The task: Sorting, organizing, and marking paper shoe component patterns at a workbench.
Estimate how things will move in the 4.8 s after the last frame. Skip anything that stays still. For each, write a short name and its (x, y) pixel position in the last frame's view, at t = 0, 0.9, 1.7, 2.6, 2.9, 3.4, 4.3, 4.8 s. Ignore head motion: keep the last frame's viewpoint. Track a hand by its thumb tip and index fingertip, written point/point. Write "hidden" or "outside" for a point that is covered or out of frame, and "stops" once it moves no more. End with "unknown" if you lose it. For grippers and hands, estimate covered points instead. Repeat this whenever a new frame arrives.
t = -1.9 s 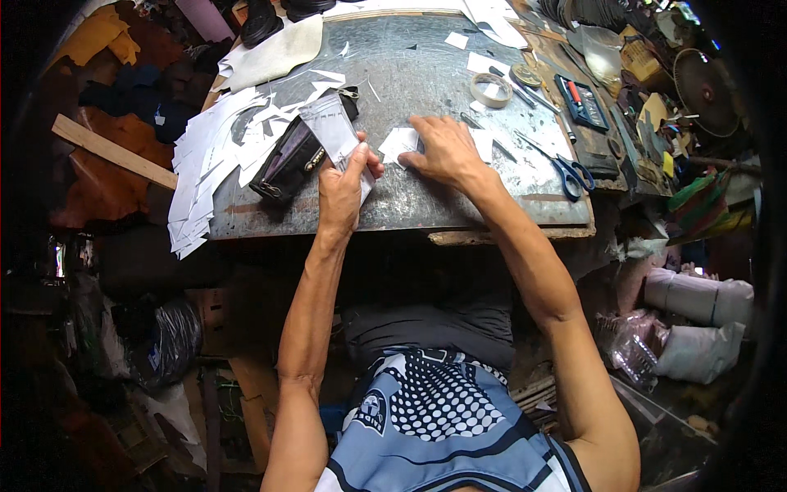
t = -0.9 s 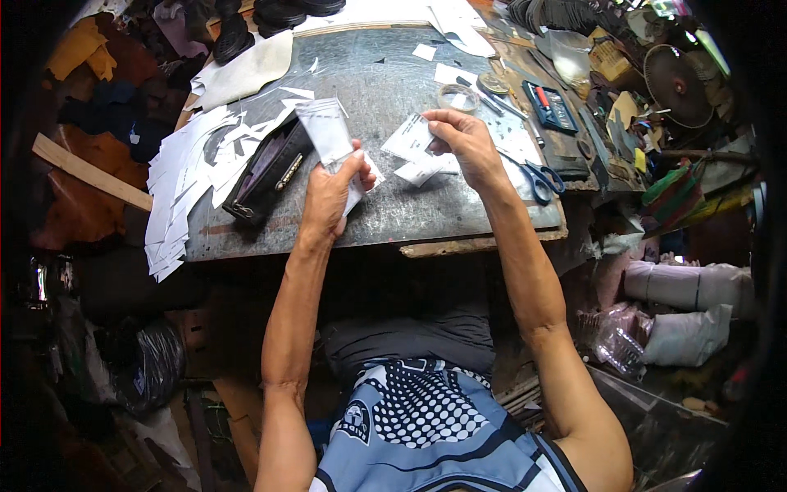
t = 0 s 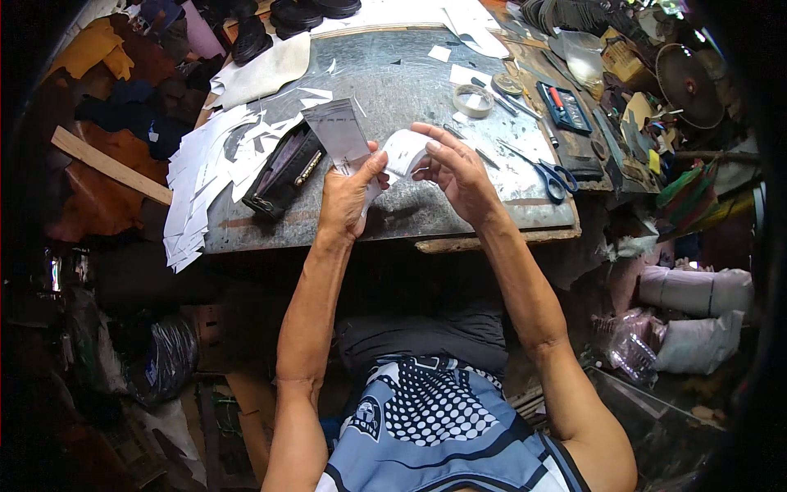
stack of paper patterns: (343, 148) (361, 154) (349, 153) (365, 140) (372, 165) (329, 164) (316, 172) (334, 168)
folded white paper pattern: (405, 151) (385, 143) (387, 160) (380, 193) (380, 187) hidden hidden hidden
left hand: (382, 156)/(375, 148) (391, 159)/(394, 161) (377, 155)/(385, 151) (346, 145)/(398, 155) (383, 163)/(405, 172) (343, 165)/(356, 156) (327, 172)/(337, 163) (349, 170)/(361, 161)
right hand: (432, 145)/(414, 131) (413, 161)/(404, 133) (401, 164)/(397, 159) (389, 159)/(376, 147) (384, 140)/(377, 125) (476, 150)/(473, 140) (424, 150)/(420, 135) (473, 155)/(476, 139)

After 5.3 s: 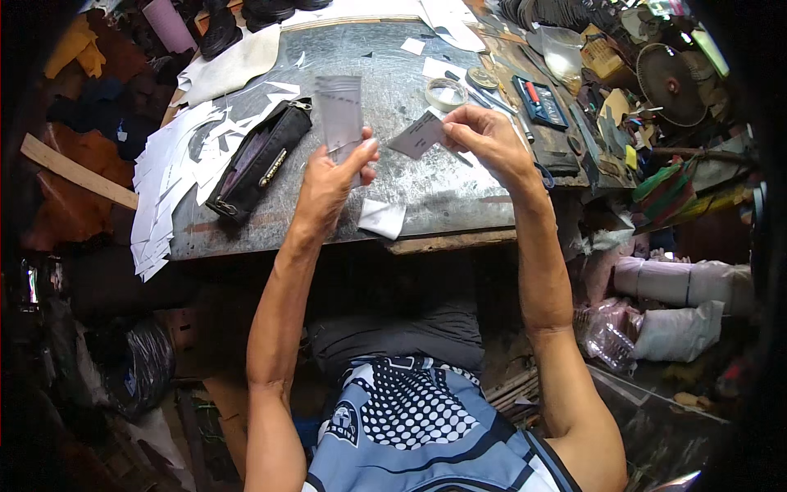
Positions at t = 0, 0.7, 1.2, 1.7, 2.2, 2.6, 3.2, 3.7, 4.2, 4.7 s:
stack of paper patterns: (342, 125) (340, 134) (283, 142) (297, 141) (303, 140) (305, 143) (306, 144) (311, 149) (307, 150) (314, 153)
folded white paper pattern: (418, 135) (376, 160) (324, 138) (340, 135) (345, 134) (349, 136) (342, 136) (348, 143) (351, 161) (364, 150)
folded white paper pattern: (382, 218) (382, 218) (372, 208) (377, 168) stops
left hand: (372, 146)/(370, 138) (363, 157)/(359, 160) (314, 148)/(315, 154) (325, 147)/(328, 153) (335, 147)/(339, 153) (337, 150)/(341, 157) (336, 150)/(339, 154) (318, 144)/(342, 155) (336, 149)/(342, 153) (338, 154)/(348, 157)
right hand: (448, 124)/(442, 130) (397, 142)/(396, 145) (391, 214)/(378, 195) (373, 153)/(372, 125) (373, 152)/(370, 121) (376, 151)/(370, 124) (365, 154)/(367, 127) (373, 152)/(371, 145) (373, 163)/(374, 159) (377, 156)/(374, 152)

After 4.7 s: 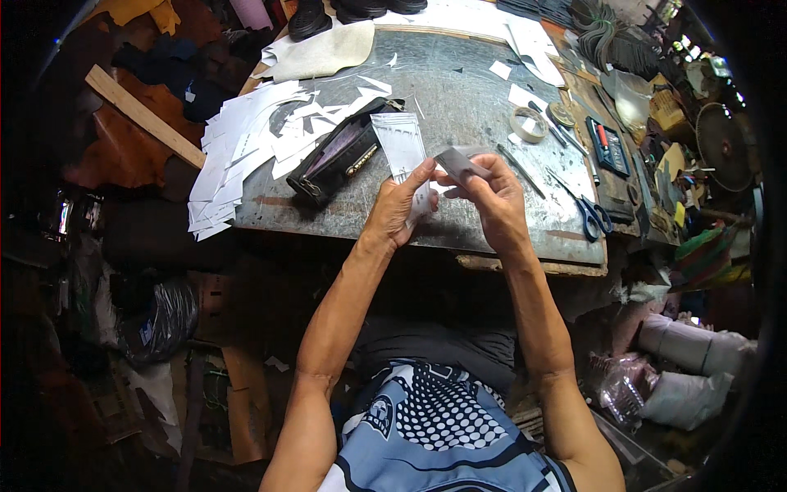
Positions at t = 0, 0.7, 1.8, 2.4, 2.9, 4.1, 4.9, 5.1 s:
stack of paper patterns: (403, 156) (403, 149) (409, 149) (414, 148) (417, 151) (417, 163) stops
folded white paper pattern: (460, 166) (455, 176) (452, 181) (453, 178) (456, 177) (428, 179) stops
left hand: (428, 163)/(434, 167) (436, 167)/(434, 161) (442, 173)/(439, 164) (446, 175)/(440, 160) (447, 175)/(440, 160) (396, 147)/(440, 150) (395, 149)/(441, 158) (396, 147)/(443, 157)
right hand: (466, 174)/(463, 168) (458, 195)/(449, 196) (479, 180)/(463, 169) (479, 176)/(466, 166) (473, 175)/(464, 168) (449, 170)/(448, 153) (441, 174)/(443, 160) (441, 174)/(443, 162)

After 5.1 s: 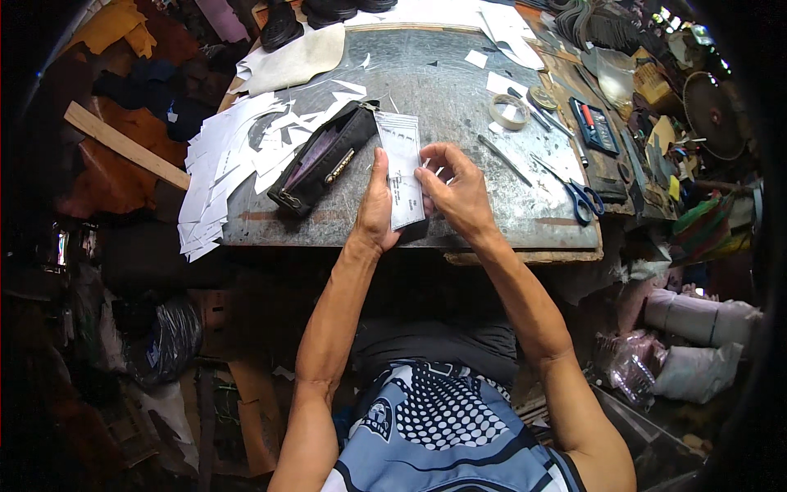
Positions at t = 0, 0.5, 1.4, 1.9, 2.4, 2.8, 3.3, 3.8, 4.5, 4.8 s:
stack of paper patterns: (401, 166) (379, 164) (356, 172) (359, 166) (362, 162) (362, 160) (376, 150) (370, 146) (371, 153) (370, 153)
folded white paper pattern: hidden (417, 172) (417, 172) (417, 172) (415, 181) (418, 176) (424, 167) (418, 164) (430, 162) (441, 160)
left hand: (372, 149)/(422, 154) (350, 147)/(405, 155) (340, 156)/(380, 159) (360, 153)/(382, 152) (360, 150)/(382, 149) (362, 148)/(382, 146) (411, 165)/(407, 151) (412, 168)/(398, 147) (402, 164)/(399, 152) (396, 157)/(401, 151)
right hand: (420, 172)/(422, 159) (467, 170)/(466, 161) (451, 190)/(446, 154) (429, 115)/(430, 120) (412, 124)/(411, 130) (413, 151)/(408, 145) (454, 154)/(437, 150) (436, 173)/(437, 141) (450, 176)/(451, 169) (458, 174)/(459, 165)

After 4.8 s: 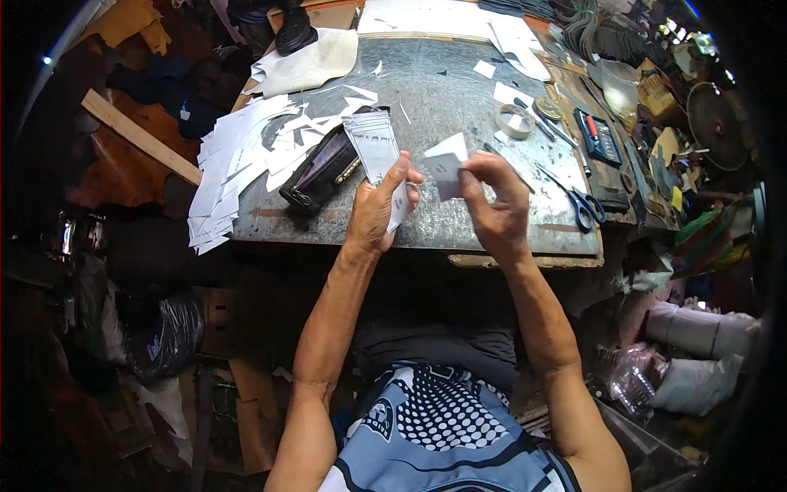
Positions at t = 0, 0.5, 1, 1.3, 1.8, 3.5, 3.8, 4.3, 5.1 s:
stack of paper patterns: (379, 157) (388, 156) (367, 149) (371, 153) (397, 170) (412, 150) (408, 174) (389, 175) (400, 162)
folded white paper pattern: (446, 166) (444, 187) (438, 188) (450, 178) (457, 188) (413, 195) (410, 195) hidden hidden
left hand: (403, 163)/(408, 157) (419, 177)/(416, 163) (409, 167)/(398, 152) (408, 169)/(399, 154) (387, 153)/(416, 165) (386, 155)/(434, 177) (402, 163)/(429, 179) (406, 176)/(413, 171) (414, 161)/(423, 156)
right hand: (462, 180)/(463, 171) (444, 185)/(454, 186) (454, 203)/(456, 201) (483, 182)/(478, 184) (476, 162)/(459, 157) (429, 158)/(425, 151) (428, 155)/(427, 143) (458, 190)/(460, 159) (488, 143)/(470, 148)

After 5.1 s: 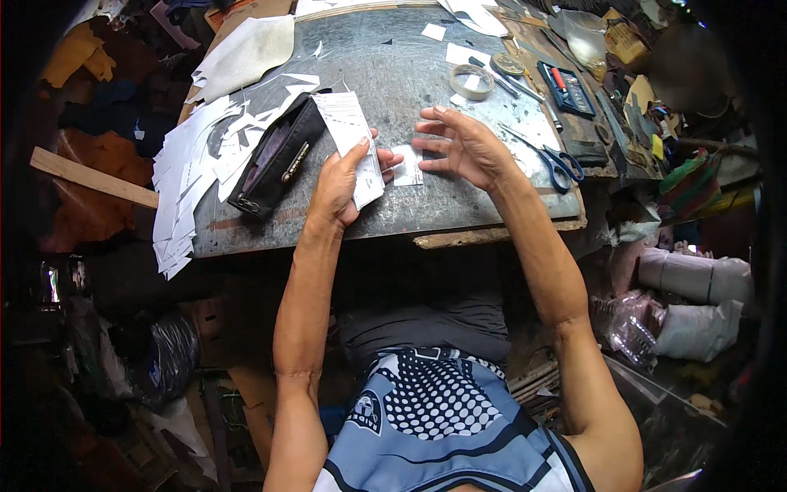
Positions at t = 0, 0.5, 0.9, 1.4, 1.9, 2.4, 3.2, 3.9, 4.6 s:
stack of paper patterns: (352, 144) (347, 147) (345, 144) (359, 129) (342, 124) (339, 123) (366, 118) (418, 115) (423, 113)
folded white paper pattern: (406, 165) (406, 170) (404, 175) (404, 154) (411, 158) (391, 142) (389, 150) hidden hidden
left hand: (365, 141)/(375, 133) (360, 143)/(371, 135) (359, 142)/(371, 133) (389, 154)/(386, 138) (373, 143)/(366, 129) (355, 124)/(382, 123) (396, 122)/(400, 110) (416, 129)/(414, 106) (417, 142)/(417, 107)
right hand: (443, 110)/(425, 117) (428, 127)/(418, 126) (405, 162)/(400, 144) (419, 121)/(411, 100) (447, 147)/(435, 136) (418, 161)/(414, 158) (442, 140)/(443, 124) (422, 143)/(424, 112) (431, 154)/(440, 111)

